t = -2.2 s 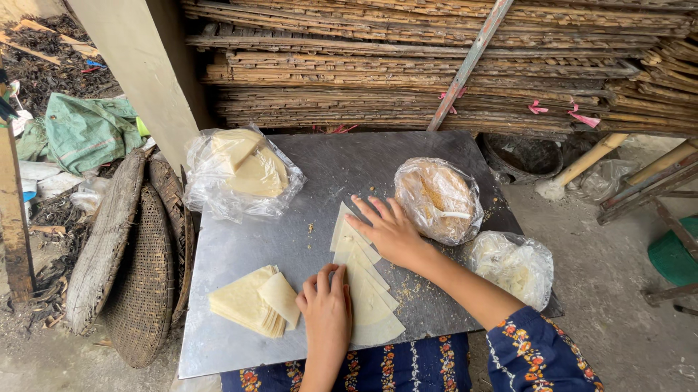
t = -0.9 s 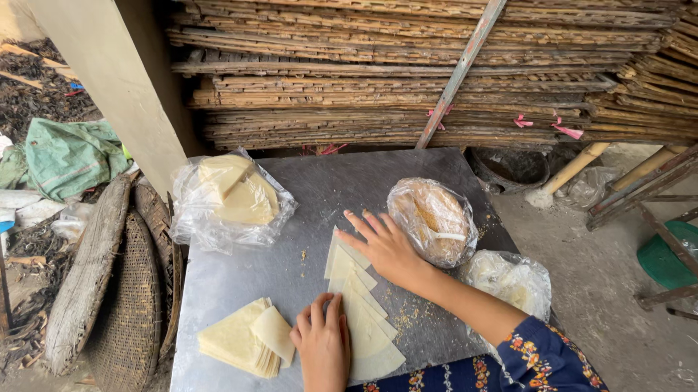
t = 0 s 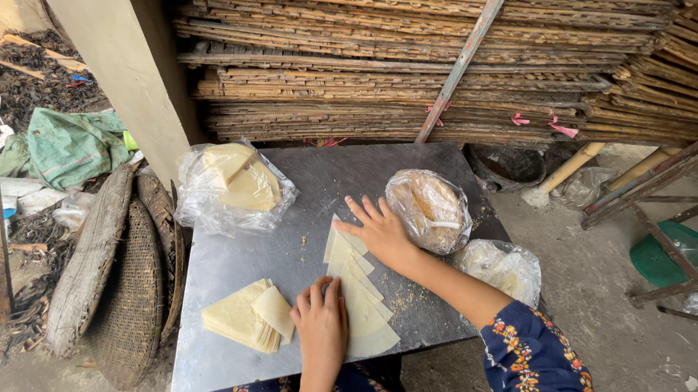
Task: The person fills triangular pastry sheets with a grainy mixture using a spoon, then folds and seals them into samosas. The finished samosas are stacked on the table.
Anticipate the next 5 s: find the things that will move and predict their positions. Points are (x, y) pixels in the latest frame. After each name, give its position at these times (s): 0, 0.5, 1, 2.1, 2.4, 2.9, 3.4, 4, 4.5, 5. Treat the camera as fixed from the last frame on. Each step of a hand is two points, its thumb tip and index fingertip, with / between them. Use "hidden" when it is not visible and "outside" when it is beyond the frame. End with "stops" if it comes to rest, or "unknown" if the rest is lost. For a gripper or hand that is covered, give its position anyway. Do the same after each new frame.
triangular pastry sheet: (341, 238) (346, 221) (334, 216) (305, 257) stops
white plastic spoon: (442, 224) (442, 224) (442, 224) (442, 224) (442, 224) (442, 224) (420, 220) (456, 191) (449, 205) (442, 218)
left hand: (340, 300)/(335, 278) (342, 296)/(337, 274) (343, 293)/(330, 269) (332, 304)/(333, 287) (311, 328)/(318, 316) (323, 371)/(316, 345) (331, 358)/(332, 344) (344, 356)/(341, 341) stops
right hand: (367, 231)/(327, 217) (374, 215)/(337, 198) (377, 223)/(335, 204) (472, 320)/(458, 280) (493, 374)/(501, 333) (463, 355)/(470, 321) (423, 220)/(423, 215) (466, 209)/(466, 194) (434, 213)/(432, 206) (458, 211)/(443, 209)

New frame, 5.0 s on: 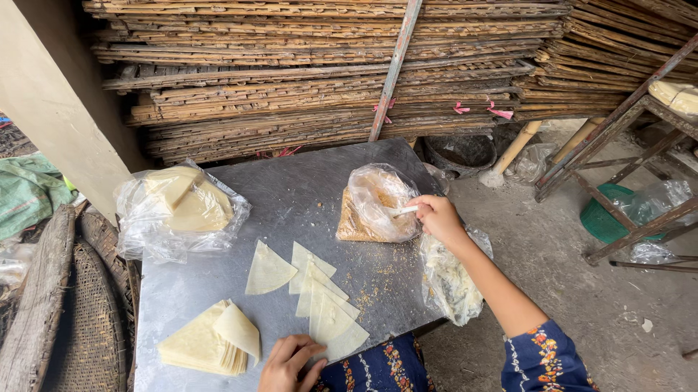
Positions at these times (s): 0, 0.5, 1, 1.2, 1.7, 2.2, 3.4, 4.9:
triangular pastry sheet: (337, 329) (337, 329) (337, 329) (337, 329) (337, 329) (337, 329) (338, 328) (328, 314)
white plastic spoon: (401, 210) (406, 233) (361, 324) (360, 322) (365, 321) (400, 299) stops
left hand: (329, 357)/(325, 344) (324, 358)/(323, 352) (327, 370)/(320, 351) (351, 373)/(341, 336) (355, 366)/(344, 335) (319, 376)/(307, 358) (340, 365)/(337, 342) (331, 339)/(327, 334)
right hand: (416, 201)/(402, 201) (432, 235)/(416, 233) (396, 327)/(383, 323) (395, 326)/(381, 323) (401, 322)/(387, 323) (440, 307)/(426, 302) (367, 360)/(373, 333) (339, 335)/(337, 324)

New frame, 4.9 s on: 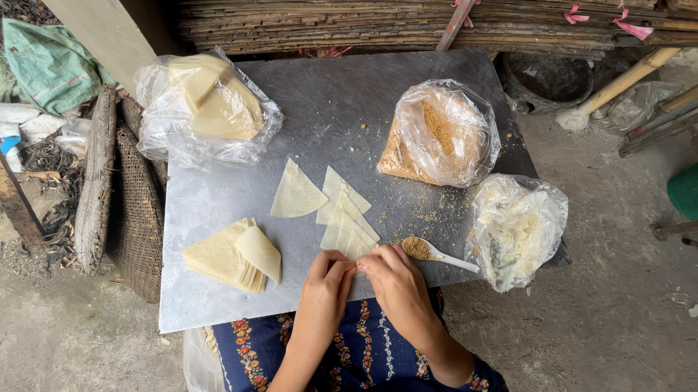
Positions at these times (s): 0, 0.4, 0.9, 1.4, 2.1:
triangular pastry sheet: (353, 256) (356, 254) (356, 254) (356, 252) (359, 229)
left hand: (353, 270)/(350, 265) (354, 272)/(353, 261) (355, 267)/(354, 254) (354, 267)/(354, 249) (349, 253)/(353, 221)
right hand: (362, 269)/(361, 259) (364, 272)/(362, 257) (365, 266)/(362, 252) (363, 257)/(361, 243) (381, 247)/(385, 223)

